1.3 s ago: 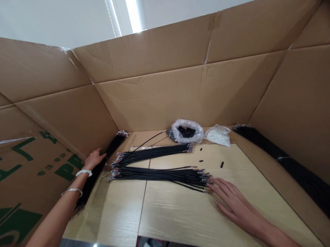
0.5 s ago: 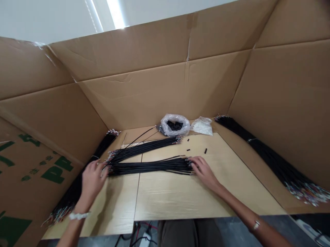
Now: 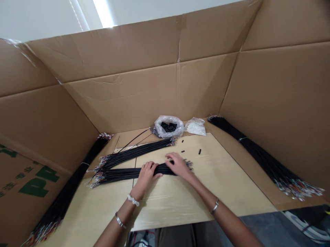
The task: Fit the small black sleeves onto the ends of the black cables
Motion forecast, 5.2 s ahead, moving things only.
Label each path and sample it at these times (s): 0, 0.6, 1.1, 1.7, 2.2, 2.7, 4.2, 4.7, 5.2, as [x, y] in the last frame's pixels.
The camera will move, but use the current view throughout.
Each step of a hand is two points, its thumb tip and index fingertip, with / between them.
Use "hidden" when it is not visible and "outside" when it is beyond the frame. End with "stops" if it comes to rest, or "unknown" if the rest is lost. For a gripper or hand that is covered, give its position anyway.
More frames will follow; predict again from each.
loose bundle of black cables: [140, 173] [143, 174] [147, 175] [148, 176] [149, 173] stops
thin black cable: [129, 143] [129, 143] [129, 143] [129, 143] [127, 143] [117, 128] [133, 131] stops
left hand: [161, 174]/[158, 165] [122, 163]/[122, 164] [115, 162]/[116, 162] [109, 166]/[109, 157] [111, 160]/[107, 159] [94, 138]/[93, 137] [170, 124]/[168, 126] unknown
right hand: [168, 161]/[166, 158] [158, 177]/[155, 170] [163, 178]/[159, 171] [162, 182]/[159, 174] [162, 183]/[159, 175] [162, 183]/[159, 175] [157, 174]/[156, 169] [162, 165]/[160, 165] [161, 165]/[160, 166]

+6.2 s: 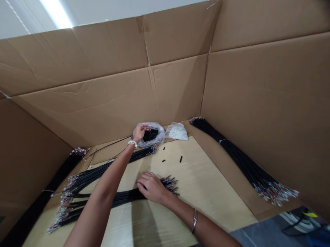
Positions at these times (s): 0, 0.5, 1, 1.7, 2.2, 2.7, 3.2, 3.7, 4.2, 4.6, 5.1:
black cable with wire ends: hidden hidden hidden [111, 168] [108, 186] [109, 187] [110, 187] [110, 191] stops
small black sleeve: hidden hidden hidden [174, 150] [157, 157] [155, 168] hidden hidden hidden [155, 168] [153, 166]
left hand: [146, 127]/[149, 126] [144, 168]/[146, 163] [149, 176]/[146, 161] [143, 152]/[145, 151] [146, 163]/[148, 161] [150, 168]/[152, 166] [152, 170]/[154, 169] stops
right hand: [138, 184]/[137, 186] [147, 167]/[143, 169] [144, 172]/[143, 171] [172, 149]/[173, 148] [157, 157]/[156, 157] [156, 164]/[156, 168] [151, 166]/[157, 170] [150, 167]/[157, 171] [150, 169]/[156, 171] [157, 166]/[155, 170] [152, 166]/[154, 165]

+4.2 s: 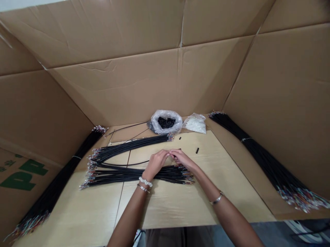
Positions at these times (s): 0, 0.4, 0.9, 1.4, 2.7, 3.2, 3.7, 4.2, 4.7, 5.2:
right hand: [168, 152]/[172, 156] [174, 151]/[171, 154] [171, 150]/[170, 150] stops

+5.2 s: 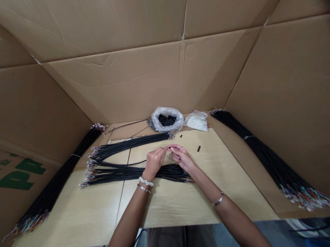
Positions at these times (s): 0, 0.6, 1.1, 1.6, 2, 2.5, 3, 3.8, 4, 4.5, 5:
small black sleeve: [169, 148] [170, 150] [168, 151] [168, 154] [168, 156] [165, 155] [157, 154] hidden hidden hidden hidden
left hand: [166, 152]/[168, 148] [167, 153]/[169, 153] [167, 153]/[168, 154] [168, 156]/[168, 159] [168, 156]/[168, 159] [166, 156]/[165, 151] [163, 154]/[163, 154] [170, 157]/[170, 154] [168, 154]/[169, 154] [169, 156]/[170, 154] [167, 151]/[168, 152]
right hand: [171, 149]/[170, 147] [171, 151]/[170, 149] [169, 152]/[168, 151] [169, 154]/[168, 154] [169, 155]/[167, 155] [167, 154]/[167, 156] [169, 153]/[169, 153] [168, 151]/[170, 157] [171, 146]/[171, 155] [170, 150]/[171, 155] [172, 153]/[170, 147]

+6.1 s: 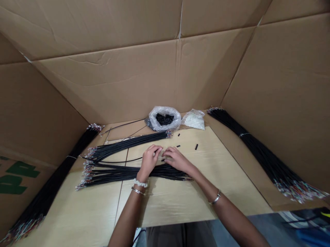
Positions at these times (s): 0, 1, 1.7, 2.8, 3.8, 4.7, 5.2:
small black sleeve: [163, 160] [165, 148] [165, 148] [168, 150] [167, 153] [166, 149] [166, 149]
left hand: [161, 149]/[163, 149] [164, 150]/[164, 150] [162, 152]/[163, 149] [164, 154]/[166, 152] [166, 155]/[167, 158] [163, 152]/[165, 150] [163, 153]/[165, 152]
right hand: [165, 160]/[162, 157] [167, 149]/[165, 149] [166, 150]/[166, 149] [169, 151]/[167, 150] [169, 153]/[167, 153] [169, 151]/[167, 148] [168, 151]/[166, 149]

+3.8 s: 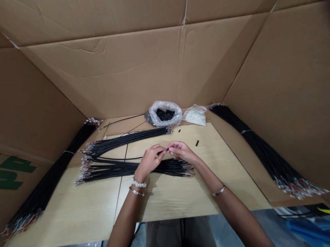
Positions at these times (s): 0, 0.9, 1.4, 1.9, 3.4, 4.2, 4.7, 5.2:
small black sleeve: [168, 149] [167, 145] [167, 146] [166, 147] [161, 147] [164, 149] [165, 150] [168, 150]
left hand: [166, 151]/[167, 154] [163, 149]/[165, 147] [163, 149]/[165, 148] [165, 148]/[166, 149] [161, 149]/[161, 148] [164, 151]/[163, 150] [165, 151]/[165, 151] [169, 152]/[168, 150]

